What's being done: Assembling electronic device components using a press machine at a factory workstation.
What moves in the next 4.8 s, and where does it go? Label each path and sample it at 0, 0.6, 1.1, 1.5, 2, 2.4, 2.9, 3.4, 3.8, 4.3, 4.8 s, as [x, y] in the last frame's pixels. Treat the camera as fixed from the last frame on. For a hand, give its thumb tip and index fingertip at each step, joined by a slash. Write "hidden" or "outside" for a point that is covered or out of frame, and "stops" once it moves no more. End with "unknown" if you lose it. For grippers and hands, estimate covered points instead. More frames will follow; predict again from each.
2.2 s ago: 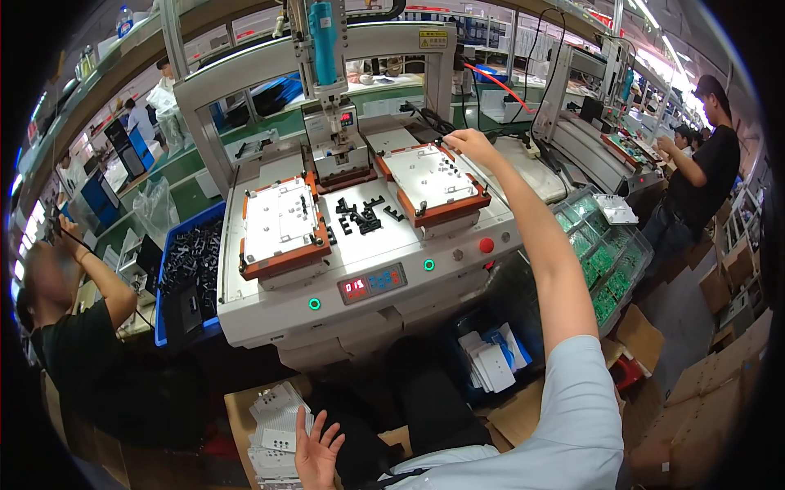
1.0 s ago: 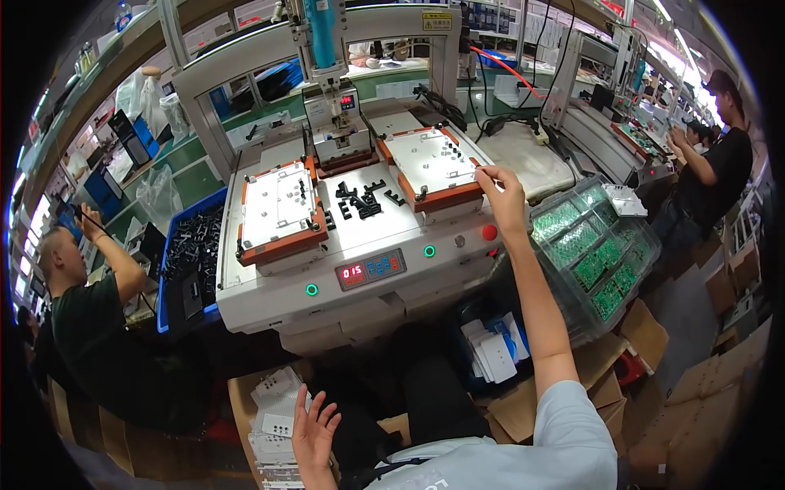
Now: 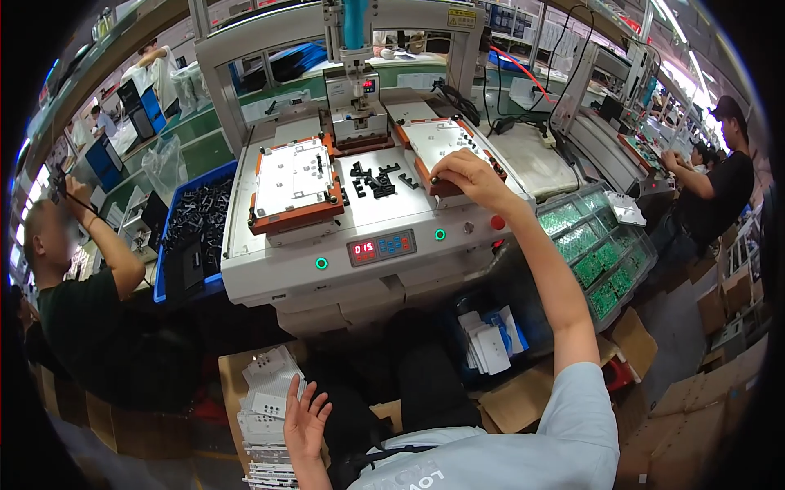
white ribbed housing panel: [294, 176] [294, 176] [294, 176] [294, 176] [294, 176] [294, 176] [294, 176] [298, 173] [315, 145] [593, 206] [612, 214]
left hand: [292, 398]/[295, 378] [295, 402]/[296, 382] [302, 397]/[305, 377] [293, 399]/[293, 380] [276, 412]/[264, 402] [286, 420]/[275, 410] [290, 408]/[282, 397] [285, 415]/[277, 403] [277, 414]/[270, 404] [286, 396]/[278, 386] [287, 408]/[279, 396]
right hand: [444, 176]/[438, 174] [452, 229]/[450, 211] [436, 251]/[442, 233] [443, 255]/[454, 235] [375, 184]/[375, 177] [323, 129]/[336, 133] [327, 182]/[340, 181] [320, 166]/[329, 175] [348, 143]/[357, 139] [611, 214]/[605, 214] [619, 214]/[618, 219]

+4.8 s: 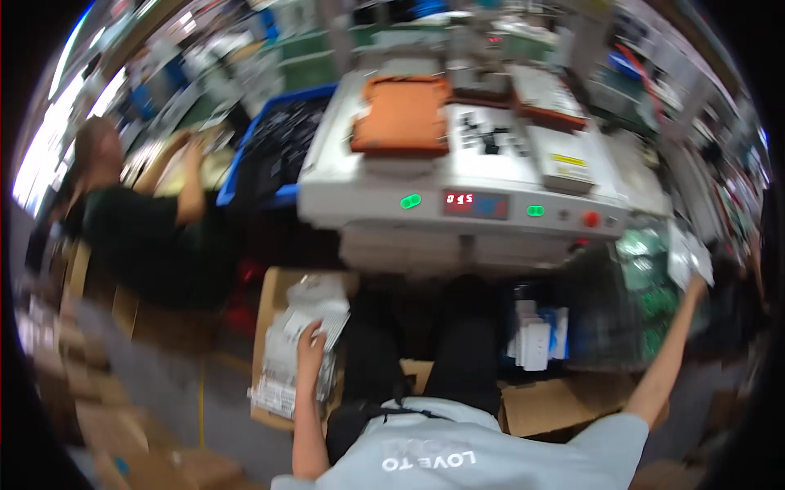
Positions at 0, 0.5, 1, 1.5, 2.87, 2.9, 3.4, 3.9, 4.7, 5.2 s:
white ribbed housing panel: [312, 323] [312, 323] [313, 325] [346, 317] [390, 314] [388, 314] [407, 309] [411, 311] [410, 342] [412, 343]
small black plastic insert: [518, 144] [518, 144] [518, 144] [518, 144] [523, 142] [518, 146] [438, 288] [441, 293] [433, 329] [436, 330]
left hand: [321, 336]/[317, 322] [290, 340]/[286, 339] [314, 337]/[299, 336] [324, 331]/[320, 318] [374, 326]/[369, 306] [374, 326]/[369, 306] [399, 326]/[393, 308] [403, 330]/[398, 312] [390, 343]/[387, 326] [394, 343]/[391, 326]
right hand: [693, 261]/[691, 265] [494, 322]/[486, 316] [433, 359]/[429, 353] [414, 329]/[414, 302] [522, 149]/[523, 142] [518, 159]/[518, 149] [448, 294]/[441, 285] [451, 299]/[447, 293] [524, 349]/[549, 339] [530, 338]/[548, 329]

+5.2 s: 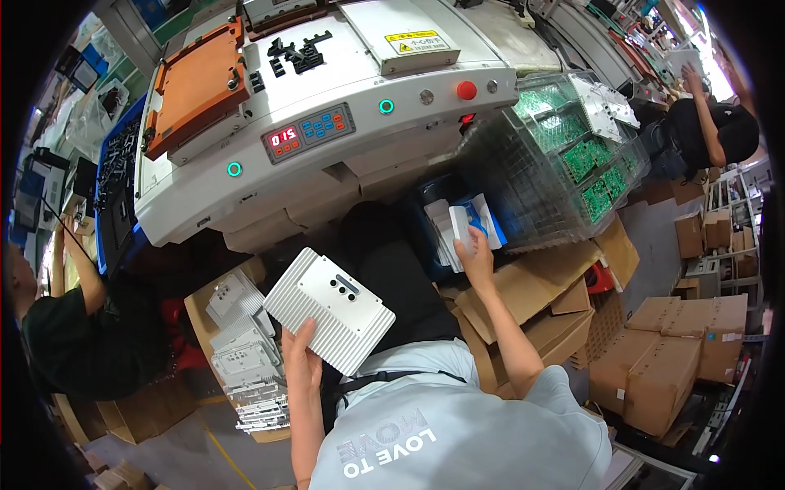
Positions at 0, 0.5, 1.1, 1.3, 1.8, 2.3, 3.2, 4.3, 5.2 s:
white ribbed housing panel: [330, 310] [317, 305] [299, 351] [212, 270] [203, 57] [194, 77] [190, 63] stops
small white cover plate: [461, 230] [337, 277] [327, 337] hidden hidden hidden hidden hidden hidden
left hand: [310, 321]/[301, 303] [321, 316]/[308, 297] [264, 310]/[305, 299] [237, 324]/[290, 304] [249, 351]/[255, 337] [254, 342]/[258, 327] [263, 341]/[266, 328] [269, 347]/[272, 333] [250, 411]/[240, 412]
right hand: [456, 243]/[471, 226] [350, 309]/[347, 271] [354, 335]/[327, 325] [298, 234]/[292, 218] [240, 15]/[250, 24] [235, 49]/[258, 46] [229, 22]/[235, 27] [247, 105]/[243, 86] [247, 152]/[247, 137]

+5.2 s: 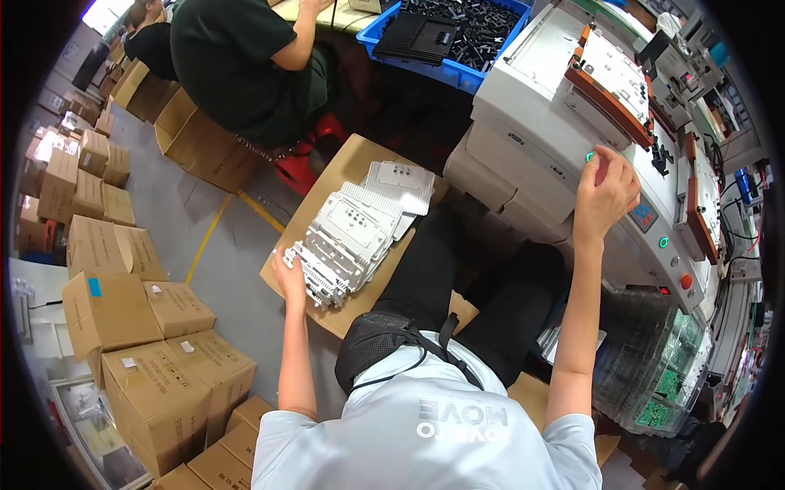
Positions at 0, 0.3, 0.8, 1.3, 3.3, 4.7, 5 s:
white ribbed housing panel: [708, 196] [708, 196] [708, 196] [708, 196] [701, 351] [709, 352] [709, 352]
white ribbed housing panel: [307, 277] [301, 276] hidden hidden [285, 299] [473, 278] [492, 244]
small black plastic insert: hidden hidden hidden hidden hidden [650, 156] [625, 218]
left hand: [297, 256]/[288, 246] [287, 265]/[300, 262] [310, 248]/[312, 242] [303, 271]/[304, 256] [271, 295]/[262, 288] [492, 251]/[518, 274] [467, 228]/[458, 235]
right hand: [594, 155]/[602, 149] [586, 159]/[592, 148] [721, 250]/[720, 254] [714, 173]/[711, 182] [718, 359]/[718, 356] [654, 166]/[657, 157] [633, 227]/[626, 207]

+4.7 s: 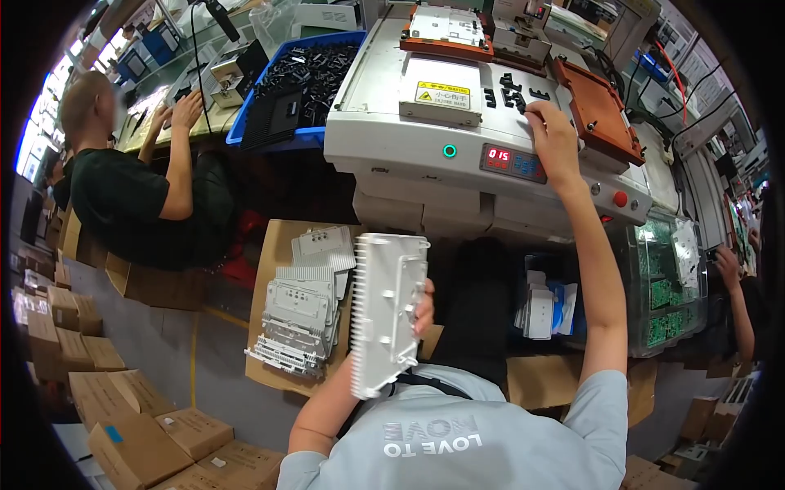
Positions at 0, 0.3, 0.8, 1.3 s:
white ribbed housing panel: [388, 312] [408, 270] [427, 250] [436, 243]
small black plastic insert: [524, 108] [518, 184] [430, 266] [421, 277]
left hand: [393, 283]/[429, 290] [379, 267]/[375, 276] [400, 268]/[399, 269] [409, 271]/[404, 272]
right hand: [532, 115]/[531, 105] [528, 188]/[514, 173] [438, 275]/[437, 268] [428, 286]/[430, 277]

